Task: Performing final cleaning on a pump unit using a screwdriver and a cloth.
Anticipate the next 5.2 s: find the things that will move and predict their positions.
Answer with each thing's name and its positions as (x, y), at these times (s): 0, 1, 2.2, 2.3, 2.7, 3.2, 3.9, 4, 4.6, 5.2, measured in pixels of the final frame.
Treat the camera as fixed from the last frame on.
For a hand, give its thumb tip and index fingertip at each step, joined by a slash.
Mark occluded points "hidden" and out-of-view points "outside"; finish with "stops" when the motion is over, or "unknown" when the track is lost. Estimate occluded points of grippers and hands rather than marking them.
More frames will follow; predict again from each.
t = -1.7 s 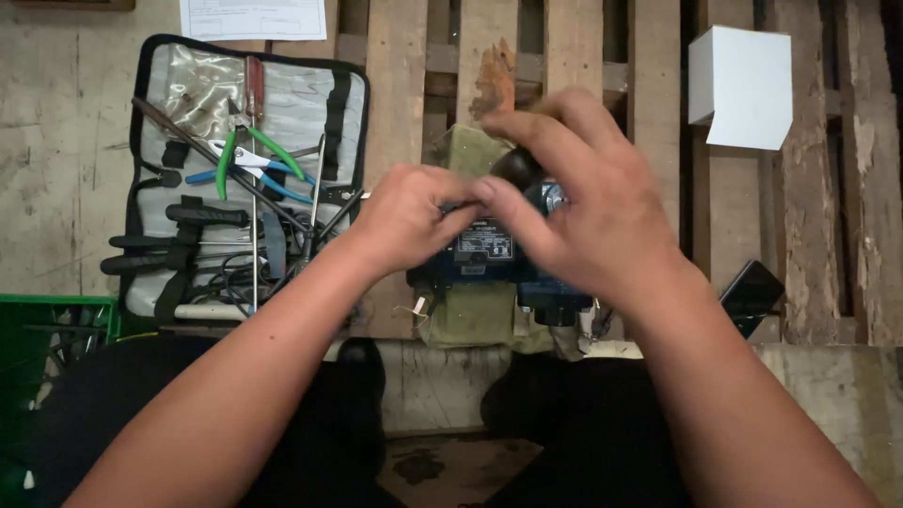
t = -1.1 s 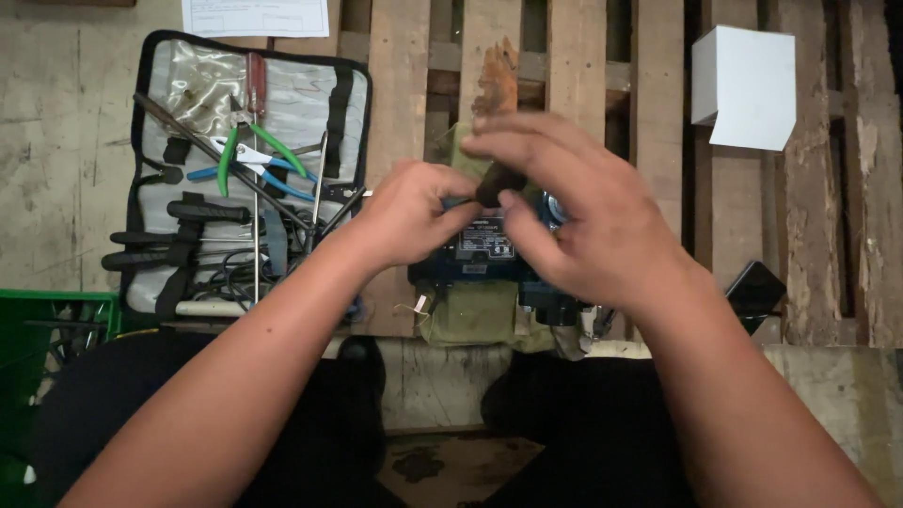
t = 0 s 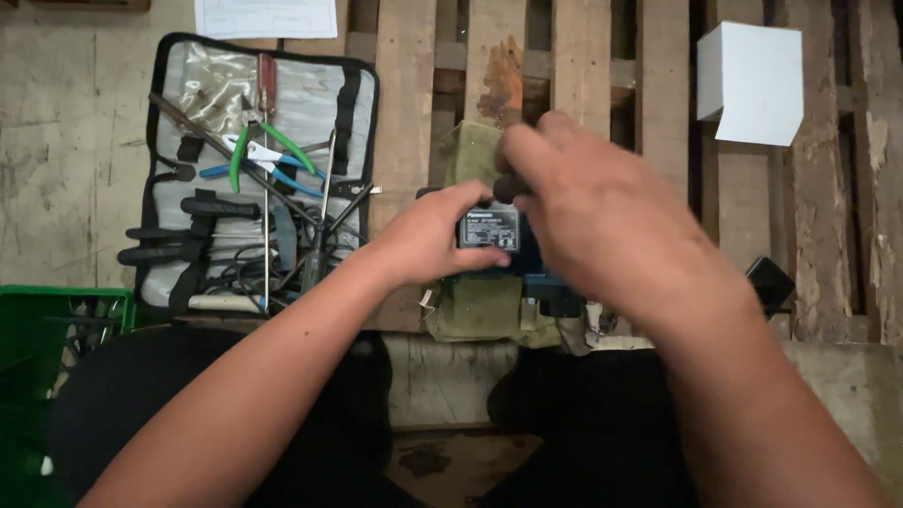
black-handled screwdriver: (509, 186) (502, 177) (558, 248) (552, 249) (537, 244) (543, 232) (539, 243) (535, 252) (532, 240) (530, 254)
left hand: (509, 264)/(494, 208) (509, 262)/(500, 201) (487, 221)/(507, 194) stops
right hand: (522, 196)/(519, 195) (485, 192)/(524, 170) (552, 268)/(560, 227) (547, 268)/(551, 230) (531, 256)/(536, 222) (536, 246)/(544, 213) (530, 259)/(535, 224) (531, 280)/(520, 250) (536, 258)/(550, 227) (540, 280)/(537, 245)

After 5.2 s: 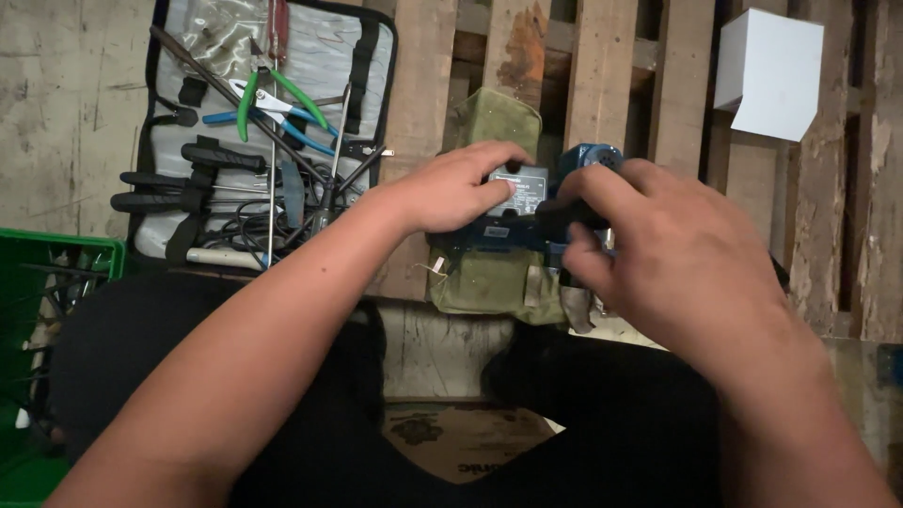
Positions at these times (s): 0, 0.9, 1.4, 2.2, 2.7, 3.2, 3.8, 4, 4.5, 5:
black-handled screwdriver: (564, 214) (573, 226) (600, 221) (551, 226) (542, 210) (566, 225) (558, 213) (560, 214) (560, 208) (526, 231)
left hand: (510, 187)/(531, 159) (511, 185)/(531, 161) (510, 185)/(530, 160) (509, 186)/(530, 160) (509, 184)/(526, 155) (477, 236)/(516, 158) (494, 241)/(512, 149) (499, 239)/(511, 155) (501, 241)/(510, 158) (507, 239)/(510, 159)
right hand: (572, 242)/(572, 206) (579, 254)/(579, 219) (611, 245)/(613, 204) (567, 266)/(544, 226) (524, 227)/(584, 217) (545, 218)/(621, 249) (552, 243)/(563, 200) (555, 239)/(571, 200) (557, 236)/(573, 190) (537, 268)/(528, 219)

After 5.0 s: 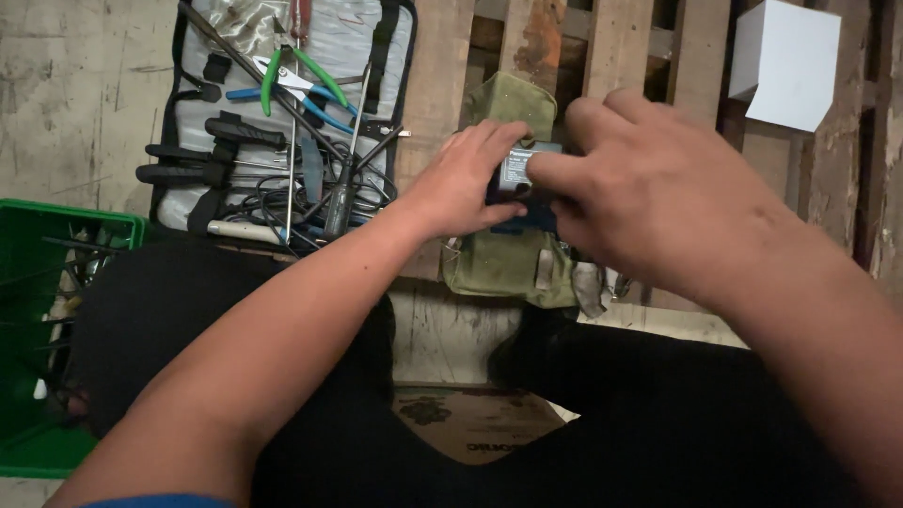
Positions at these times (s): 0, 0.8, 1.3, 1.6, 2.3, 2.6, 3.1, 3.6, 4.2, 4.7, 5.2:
black-handled screwdriver: (547, 193) (560, 189) (579, 182) (580, 184) (535, 205) (535, 203) (555, 192) (559, 187) (563, 178) (573, 174) (571, 177)
right hand: (558, 229)/(549, 181) (559, 190)/(593, 189) (568, 191)/(594, 172) (568, 191)/(595, 172) (550, 231)/(553, 197) (546, 224)/(549, 193) (558, 219)/(568, 183) (563, 213)/(577, 182) (562, 185)/(582, 159) (575, 186)/(585, 156) (572, 195)/(583, 162)

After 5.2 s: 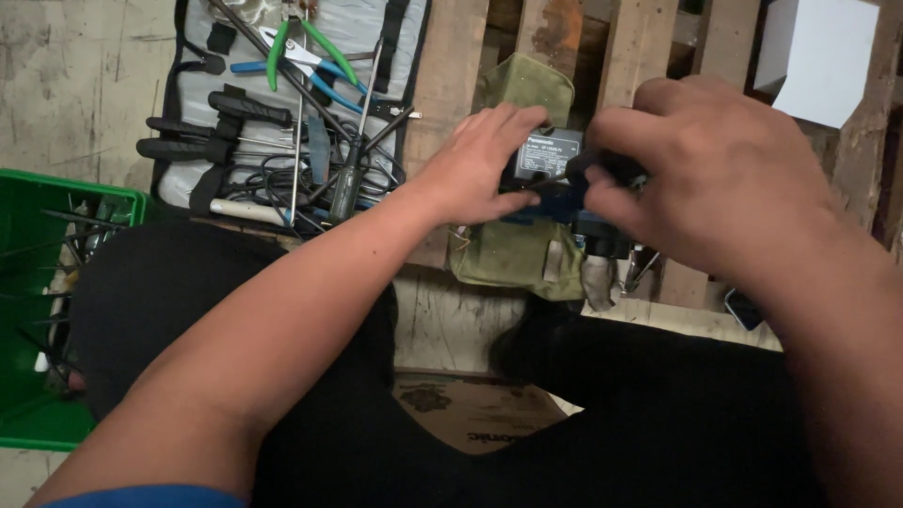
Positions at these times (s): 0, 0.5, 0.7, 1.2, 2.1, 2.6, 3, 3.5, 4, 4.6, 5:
black-handled screwdriver: (597, 167) (595, 167) (578, 185) (577, 182) (616, 162) (577, 176) (567, 178) (594, 168) (606, 169) stops
blue Panasonic pump unit: (550, 179) (547, 179) (550, 181) (547, 188) (561, 214) stops
left hand: (535, 201)/(547, 118) (536, 201)/(547, 117) (534, 203)/(550, 120) (537, 202)/(545, 116) (499, 226)/(546, 101) (493, 133)/(479, 131) (501, 120)/(475, 118) (532, 119)/(477, 99) (594, 182)/(506, 119) (674, 368)/(539, 262) (709, 426)/(548, 303)
right hand: (597, 186)/(610, 151) (595, 179)/(606, 147) (579, 223)/(575, 176) (588, 206)/(613, 178) (602, 177)/(641, 133) (582, 199)/(599, 166) (569, 197)/(595, 166) (583, 184)/(612, 160) (587, 186)/(621, 158) (593, 187)/(627, 166) (591, 184)/(618, 163)

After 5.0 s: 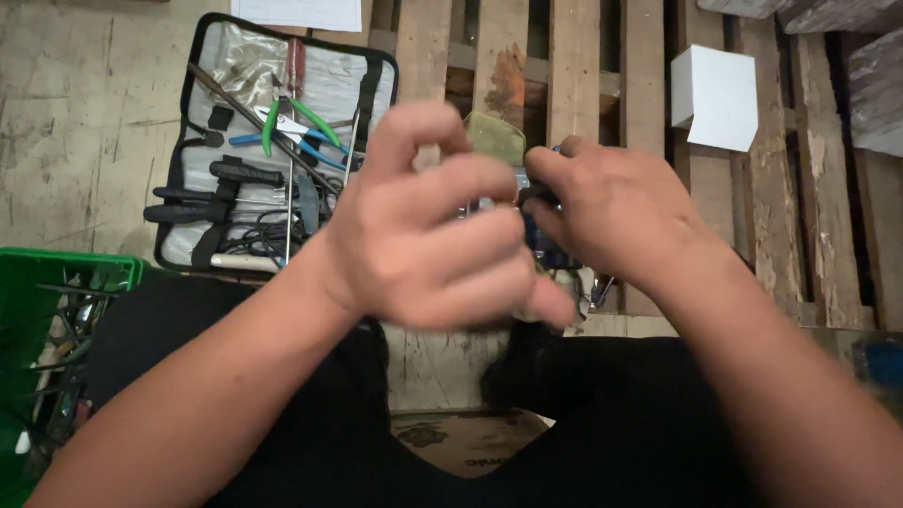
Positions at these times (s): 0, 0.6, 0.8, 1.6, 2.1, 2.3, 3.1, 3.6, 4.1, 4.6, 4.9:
black-handled screwdriver: (538, 195) (536, 195) (535, 196) (537, 192) (551, 173) (553, 170) (536, 184) (525, 196) (538, 186) (547, 184) (526, 204)
blue Panasonic pump unit: (533, 220) (533, 220) (533, 220) (533, 220) (533, 220) (514, 198) (510, 205) stops
left hand: (581, 321)/(478, 265) (610, 394)/(497, 375) (590, 377)/(478, 382) (560, 323)/(495, 304) (465, 189)/(481, 159) (462, 242)/(488, 160) (473, 232)/(492, 164) stops
right hand: (527, 204)/(547, 186) (530, 204)/(554, 187) (527, 205)/(553, 187) (528, 209)/(539, 174) (538, 194)/(543, 159) (541, 190)/(550, 151) (529, 204)/(529, 171) (528, 222)/(523, 193) (530, 201)/(536, 169) (537, 198)/(548, 163) (529, 223)/(521, 205)

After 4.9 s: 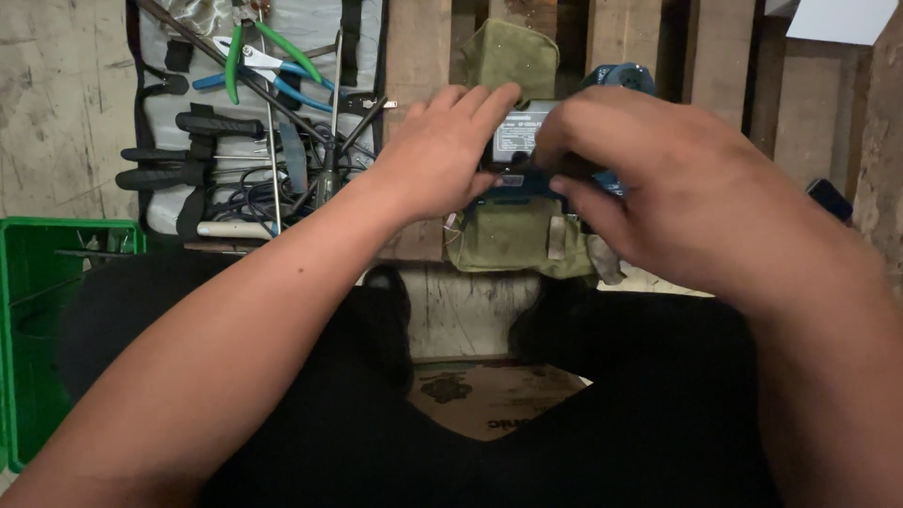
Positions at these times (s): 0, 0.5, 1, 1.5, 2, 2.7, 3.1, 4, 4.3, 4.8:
black-handled screwdriver: (562, 165) (554, 153) (697, 43) (578, 32) (581, 46) (559, 60) (567, 62) (593, 52) (579, 54) (581, 59)
blue Panasonic pump unit: (533, 158) (528, 155) (548, 148) (544, 141) stops
left hand: (493, 182)/(514, 91) (498, 182)/(511, 91) (510, 184)/(506, 78) (511, 185)/(514, 96) (513, 185)/(517, 98) stops
right hand: (566, 191)/(554, 169) (539, 173)/(559, 120) (687, 48)/outside (557, 53)/outside (556, 66)/(573, 24) (541, 89)/(566, 47) (547, 88)/(577, 45) (550, 56)/(615, 32) (549, 69)/(587, 33) (549, 65)/(589, 36)

